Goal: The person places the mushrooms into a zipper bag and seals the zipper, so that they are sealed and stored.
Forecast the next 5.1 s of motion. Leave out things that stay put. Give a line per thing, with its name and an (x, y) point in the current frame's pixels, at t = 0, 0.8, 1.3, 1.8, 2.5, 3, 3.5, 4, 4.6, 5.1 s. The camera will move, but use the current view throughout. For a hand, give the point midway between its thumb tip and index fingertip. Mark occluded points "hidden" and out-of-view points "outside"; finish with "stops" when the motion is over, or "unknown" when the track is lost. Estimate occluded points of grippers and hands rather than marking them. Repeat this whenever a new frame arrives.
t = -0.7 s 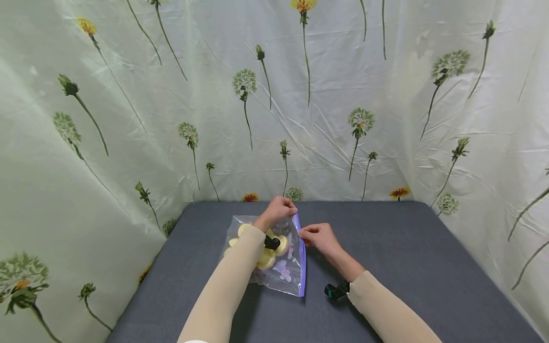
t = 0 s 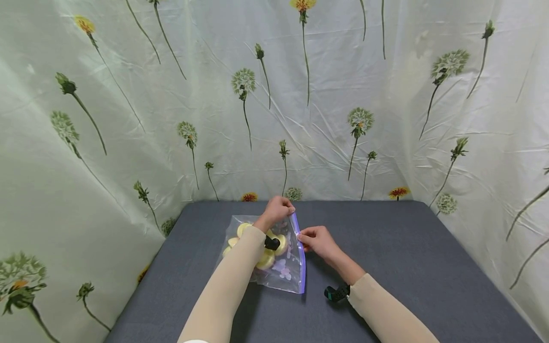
left hand: (292, 211) (290, 210) (289, 209) (289, 207) (289, 206) (289, 205) (290, 203) (290, 201) (294, 203) (300, 203)
right hand: (295, 239) (295, 244) (295, 246) (295, 250) (296, 256) (296, 261) (297, 266) (298, 273) (302, 279) (305, 282)

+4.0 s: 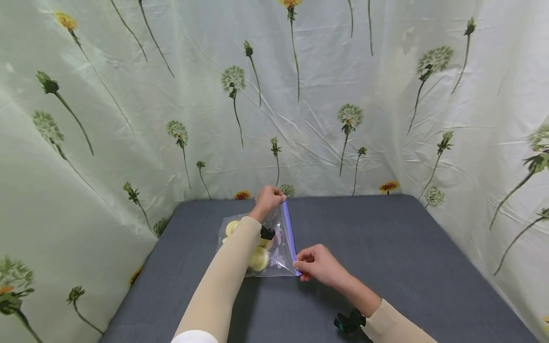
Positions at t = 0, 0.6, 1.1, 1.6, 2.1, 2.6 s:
clear zipper bag of mushrooms: (259, 243) (261, 245) (264, 245) (278, 246) (287, 247) (299, 244)
left hand: (283, 198) (287, 200) (293, 200) (302, 198) (316, 200) (328, 198)
right hand: (291, 269) (295, 275) (299, 277) (313, 280) (327, 279) (338, 277)

